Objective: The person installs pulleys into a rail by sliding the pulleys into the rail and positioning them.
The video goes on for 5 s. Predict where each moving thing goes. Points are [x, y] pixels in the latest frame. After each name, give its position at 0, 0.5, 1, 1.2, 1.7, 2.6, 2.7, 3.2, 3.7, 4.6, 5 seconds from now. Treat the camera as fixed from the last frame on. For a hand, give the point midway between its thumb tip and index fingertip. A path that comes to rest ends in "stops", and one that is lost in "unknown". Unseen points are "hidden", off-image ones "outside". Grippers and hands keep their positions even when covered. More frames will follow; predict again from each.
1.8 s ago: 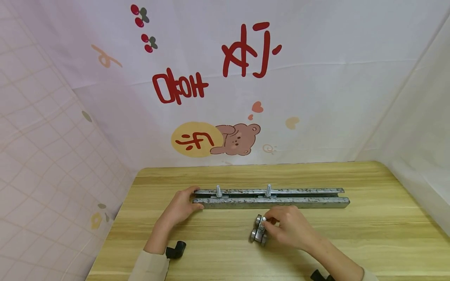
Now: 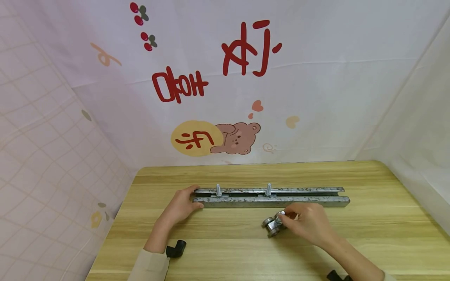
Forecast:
four-wheeled metal pulley with bolt: [274, 225] [281, 223] [288, 221] [291, 221] [296, 220] [305, 218] [307, 218] [314, 216] [323, 215] [335, 213] [341, 213]
right hand: [283, 218] [290, 217] [298, 216] [300, 215] [306, 213] [316, 211] [317, 210] [325, 211] [335, 209] [349, 207] [355, 207]

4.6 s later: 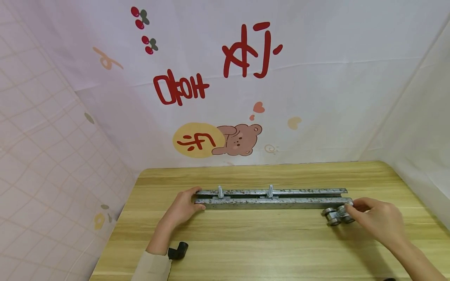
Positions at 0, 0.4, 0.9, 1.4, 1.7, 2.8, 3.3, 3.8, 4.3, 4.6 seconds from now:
four-wheeled metal pulley with bolt: [338, 215] [344, 215] [350, 213] [356, 213] [359, 213] [368, 208] [367, 204] [363, 200] [360, 199] [357, 199]
right hand: [352, 209] [358, 208] [364, 207] [371, 205] [375, 204] [383, 198] [380, 193] [376, 190] [370, 188] [368, 188]

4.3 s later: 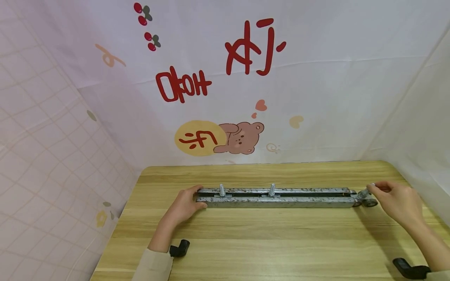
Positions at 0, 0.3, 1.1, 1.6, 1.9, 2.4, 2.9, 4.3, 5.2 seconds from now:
four-wheeled metal pulley with bolt: [363, 198] [360, 198] [353, 197] [350, 196] [347, 196] [343, 195] [340, 195] [333, 194] [328, 194]
right hand: [373, 187] [371, 187] [364, 188] [360, 188] [357, 188] [352, 188] [348, 187] [340, 187] [335, 187]

